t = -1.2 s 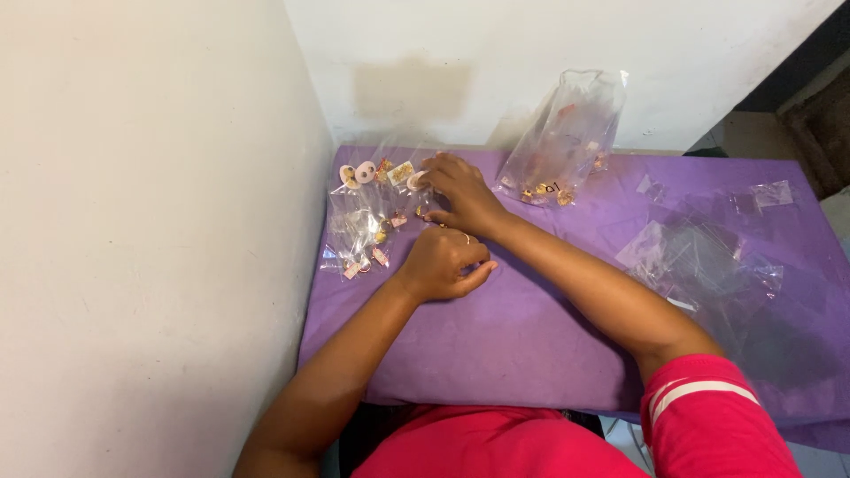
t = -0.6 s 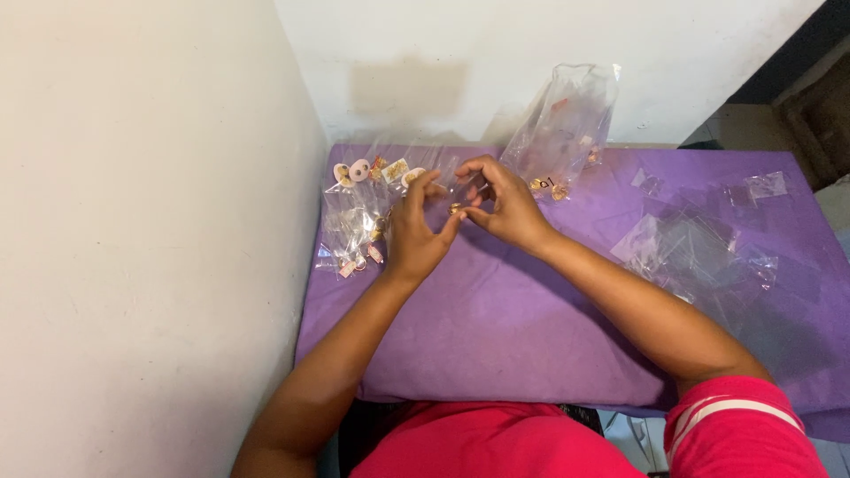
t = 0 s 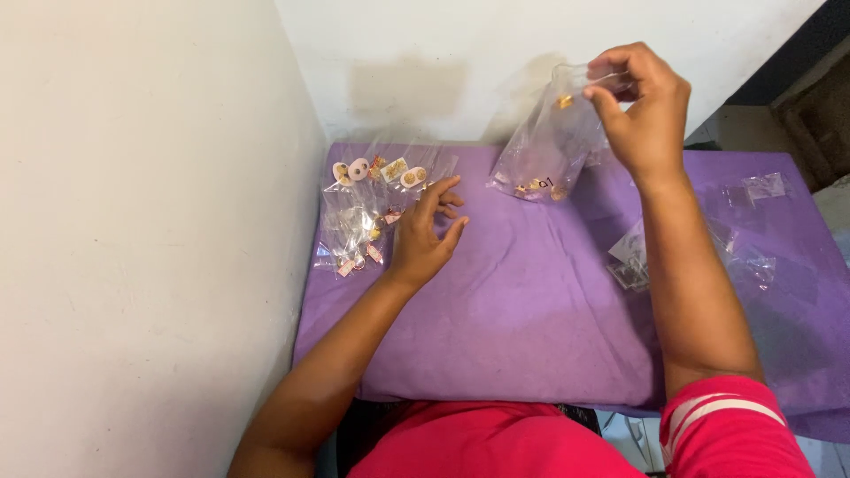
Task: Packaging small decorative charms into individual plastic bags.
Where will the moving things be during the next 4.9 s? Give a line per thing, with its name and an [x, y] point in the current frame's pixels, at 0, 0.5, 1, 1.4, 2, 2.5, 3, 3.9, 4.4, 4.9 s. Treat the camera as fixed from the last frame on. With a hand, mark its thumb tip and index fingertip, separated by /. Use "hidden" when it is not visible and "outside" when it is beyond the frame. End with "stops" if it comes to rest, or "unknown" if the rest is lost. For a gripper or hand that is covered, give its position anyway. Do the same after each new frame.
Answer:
small clear packet with gold charm: [582, 93] [569, 102] [548, 111] [548, 114] [562, 117] [551, 132] [546, 145] [539, 163] [537, 164] [533, 159]
left hand: [465, 219]/[457, 180] [464, 222]/[462, 185] [465, 223]/[464, 185] [472, 228]/[476, 194] [542, 186]/[510, 128] [541, 199]/[514, 146] [541, 202]/[515, 140] [543, 208]/[525, 153] [544, 208]/[525, 152] [532, 197]/[514, 135]
right hand: [587, 87]/[594, 69] [580, 91]/[574, 83] [560, 103]/[565, 102] [564, 104]/[566, 102] [575, 117]/[570, 110] [572, 128]/[564, 124] [563, 129]/[561, 132] [556, 145]/[545, 150] [548, 149]/[542, 150] [544, 145]/[538, 148]

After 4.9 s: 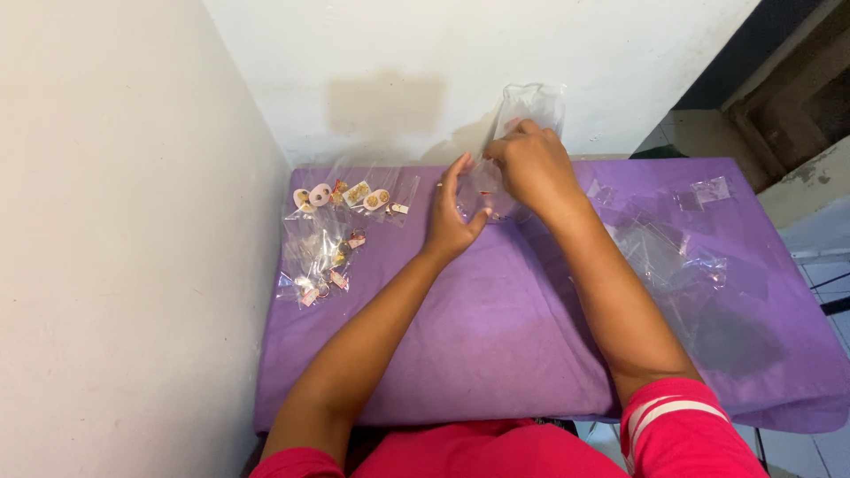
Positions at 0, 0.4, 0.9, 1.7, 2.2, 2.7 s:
small clear packet with white-tagged charm: [402, 198] [410, 193] [412, 172] [517, 145] [502, 158] [495, 169]
left hand: [491, 214]/[468, 155] [405, 193]/[386, 171] [409, 172]/[408, 161] [495, 214]/[470, 163] [495, 217]/[482, 177] [495, 218]/[478, 174]
right hand: [498, 163]/[493, 166] [507, 163]/[502, 162] [520, 149]/[514, 139] [516, 141]/[514, 133] [504, 155]/[500, 148] [498, 174]/[488, 159]

